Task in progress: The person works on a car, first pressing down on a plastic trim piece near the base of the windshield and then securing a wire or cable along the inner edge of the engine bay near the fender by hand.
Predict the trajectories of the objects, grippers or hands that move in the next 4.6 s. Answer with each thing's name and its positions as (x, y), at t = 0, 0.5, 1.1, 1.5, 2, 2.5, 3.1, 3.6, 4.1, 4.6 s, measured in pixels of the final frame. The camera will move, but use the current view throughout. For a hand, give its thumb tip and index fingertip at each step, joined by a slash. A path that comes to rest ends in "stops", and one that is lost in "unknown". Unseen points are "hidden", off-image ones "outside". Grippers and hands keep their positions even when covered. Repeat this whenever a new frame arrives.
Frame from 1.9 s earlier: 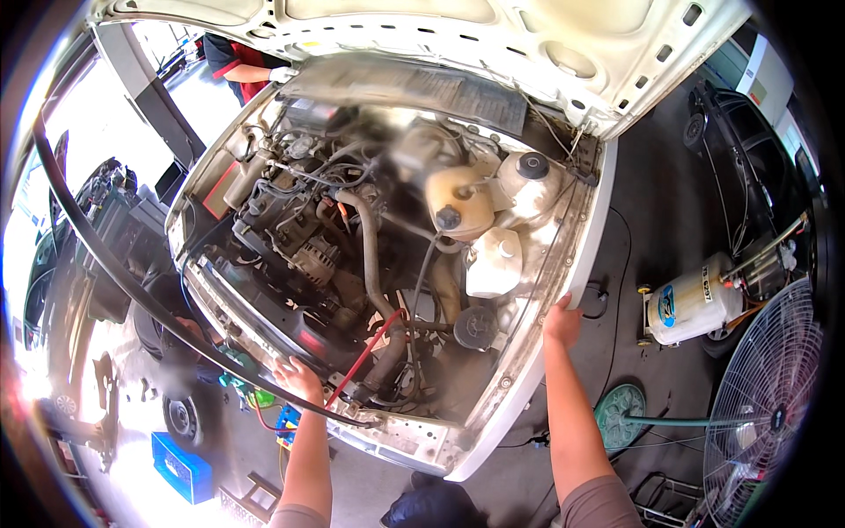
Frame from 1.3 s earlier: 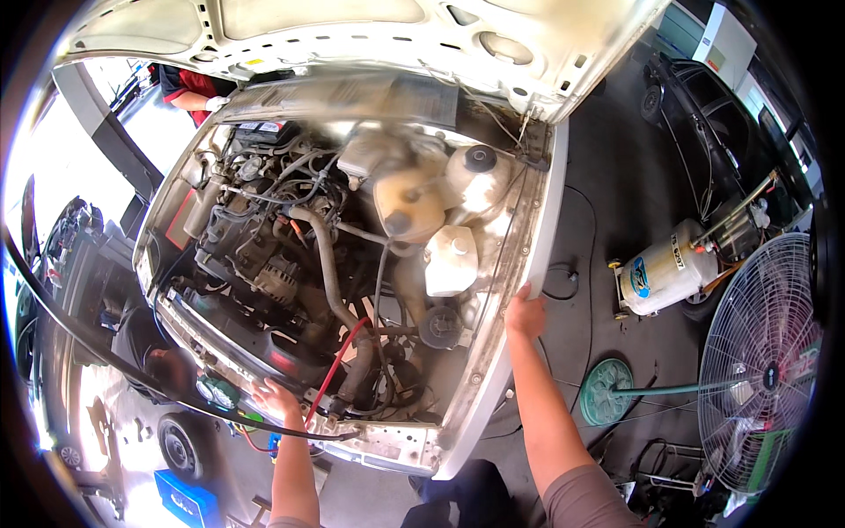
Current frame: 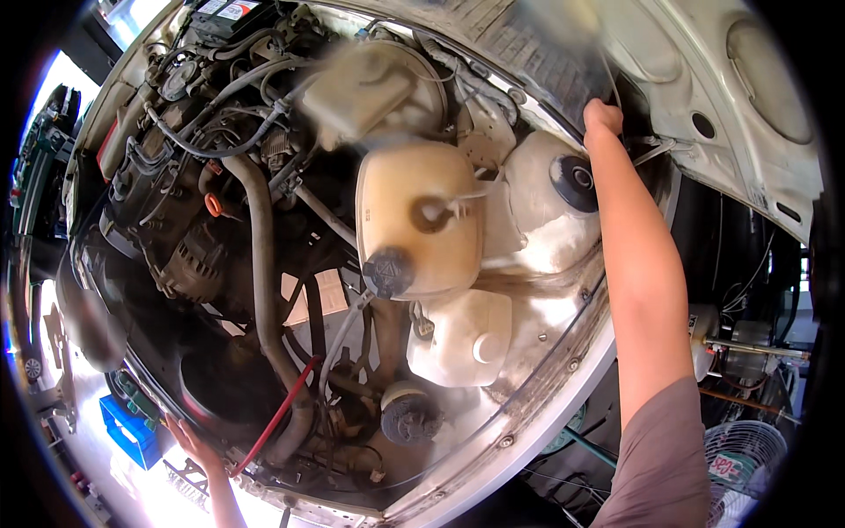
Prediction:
ribbed grey plastic cowl trim panel: (482, 20) (485, 20) (494, 27) (494, 24) (487, 21) (494, 8) (505, 25) (512, 26) (516, 13) outside
right hand: (597, 103)/(600, 112) (614, 124)/(616, 134) (623, 132)/(632, 140) (627, 145)/(639, 137) (619, 151)/(628, 138) (618, 146)/(626, 138) (612, 147)/(620, 132) (597, 163)/(600, 148) (638, 320)/(640, 310) (692, 215)/(684, 209)

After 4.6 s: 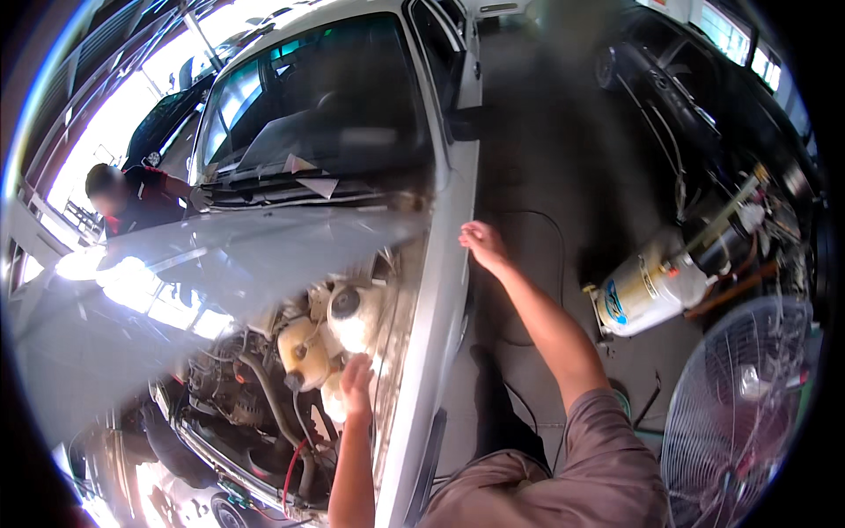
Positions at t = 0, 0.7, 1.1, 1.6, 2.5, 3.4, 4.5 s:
ribbed grey plastic cowl trim panel: (268, 231) (275, 195) (277, 196) (276, 186) (295, 185) (289, 194) (283, 198)
left hand: (363, 370)/(362, 359) (349, 319)/(346, 323) (356, 316)/(354, 320) (362, 309)/(360, 312) (458, 233)/(457, 234) (383, 205)/(378, 210) (386, 200)/(382, 207)
right hand: (463, 233)/(461, 232) (368, 228)/(373, 232) (368, 225)/(373, 225) (367, 215)/(368, 219) (381, 212)/(381, 214) (393, 228)/(388, 236) (396, 228)/(392, 237)

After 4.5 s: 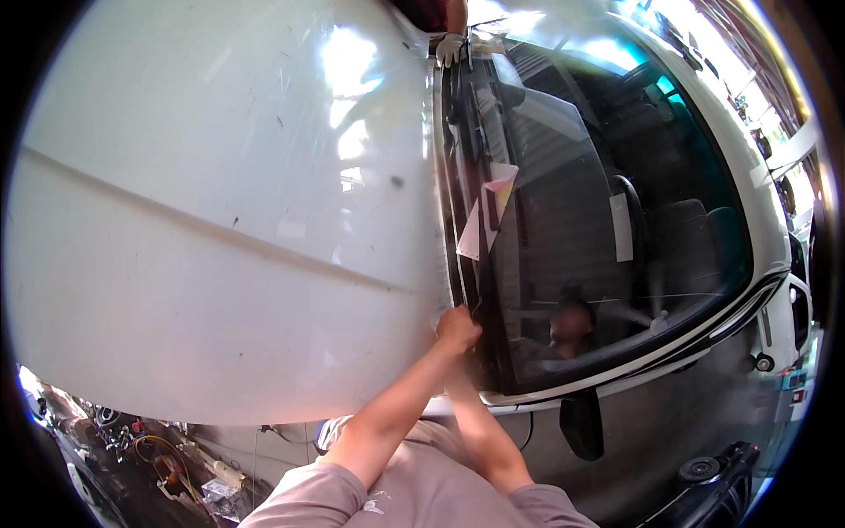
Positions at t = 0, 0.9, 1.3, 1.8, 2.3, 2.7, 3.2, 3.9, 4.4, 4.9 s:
ribbed grey plastic cowl trim panel: (437, 191) (442, 195) (439, 202) (439, 204) (441, 207) (438, 206) (436, 201) (440, 213) (453, 265) (452, 271)
left hand: (471, 324)/(465, 318) (470, 292)/(470, 284) (478, 295)/(474, 287) (494, 296)/(479, 281) (499, 295)/(481, 281) (498, 296)/(479, 281) (493, 294)/(474, 281) (493, 285)/(476, 275) (506, 289)/(484, 278) (504, 284)/(486, 283)
right hand: (450, 330)/(440, 326) (450, 336)/(448, 328) (451, 325)/(447, 330) (456, 324)/(452, 329) (459, 324)/(455, 328) (461, 317)/(457, 322) (450, 323)/(447, 329) (453, 330)/(445, 341) (463, 327)/(453, 332) (464, 326)/(456, 321)

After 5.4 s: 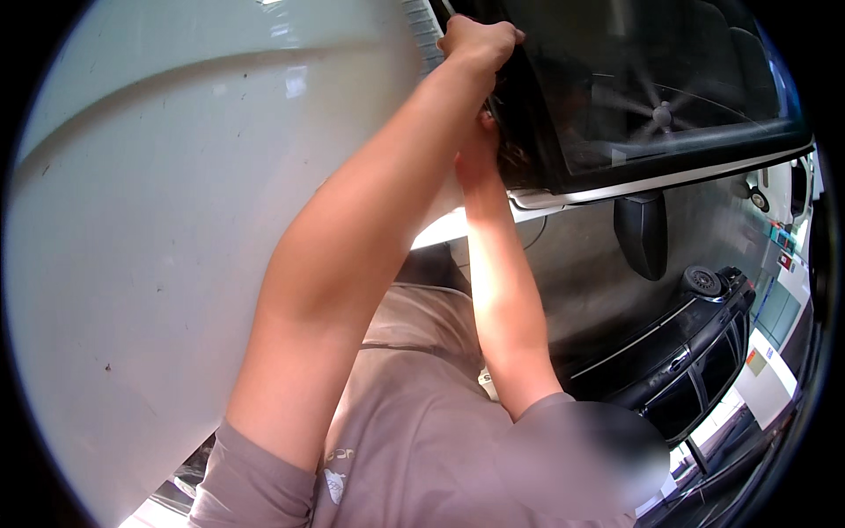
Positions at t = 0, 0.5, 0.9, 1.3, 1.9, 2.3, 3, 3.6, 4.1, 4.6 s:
ribbed grey plastic cowl trim panel: (420, 21) (418, 12) (419, 12) outside outside outside outside outside outside outside
left hand: (515, 35)/(487, 38) (516, 44)/(482, 37) (519, 44)/(480, 36) (512, 47)/(472, 38) (523, 52)/(463, 33) (524, 56)/(445, 29) (527, 63)/(448, 34) (530, 67)/(452, 37) (532, 66)/(453, 37) (528, 35)/(437, 23)
right hand: (454, 101)/(453, 91) (473, 102)/(466, 95) (483, 98)/(468, 99) (473, 98)/(453, 107) (556, 29)/(547, 21) outside outside outside outside outside

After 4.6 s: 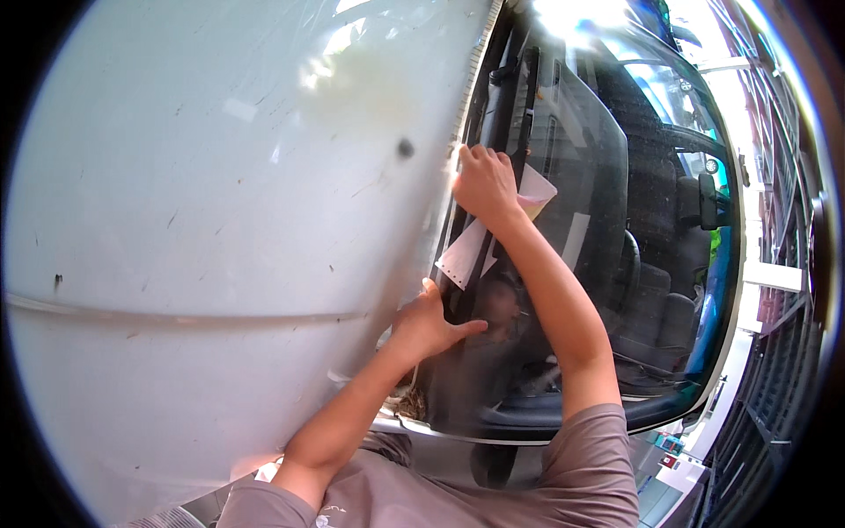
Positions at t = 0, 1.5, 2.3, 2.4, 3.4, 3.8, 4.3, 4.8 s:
ribbed grey plastic cowl trim panel: (453, 152) (466, 110) (467, 92) (463, 90) (471, 86) (469, 82) (476, 86) (469, 88)
left hand: (478, 327)/(426, 275) (479, 174)/(479, 148) (477, 129)/(477, 113) (476, 129)/(474, 113) (491, 129)/(491, 123) (482, 122)/(485, 110) (482, 124)/(486, 115) (477, 128)/(479, 105)
right hand: (464, 176)/(465, 157) (476, 169)/(477, 168) (486, 134)/(480, 128) (484, 134)/(477, 127) (493, 123)/(488, 116) (489, 115)/(481, 108) (494, 97)/(485, 85) (492, 77)/(485, 76)

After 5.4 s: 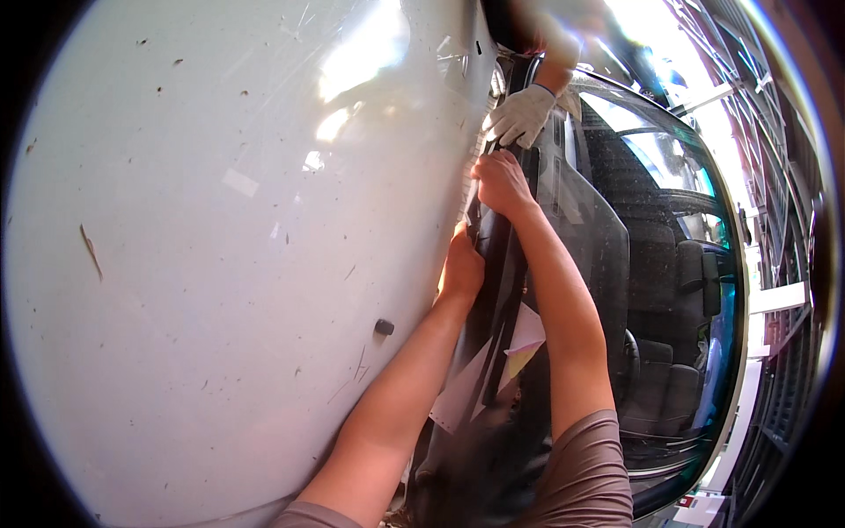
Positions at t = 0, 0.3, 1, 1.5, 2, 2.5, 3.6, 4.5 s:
ribbed grey plastic cowl trim panel: (463, 205) (463, 195) (465, 199) (453, 239) (453, 256) (443, 224) (440, 289) (436, 312)
left hand: (469, 239)/(466, 221) (467, 249)/(466, 222) (463, 264)/(468, 235) (453, 305)/(449, 285) (451, 308)/(440, 290) (466, 218)/(457, 221) (417, 419)/(404, 398) (413, 450)/(409, 441)
right hand: (485, 181)/(476, 175) (487, 187)/(484, 180) (484, 205)/(477, 183) (535, 351)/(550, 315) (475, 457)/(482, 436) (459, 468)/(463, 452) (401, 510)/(415, 494) (403, 476)/(412, 466)

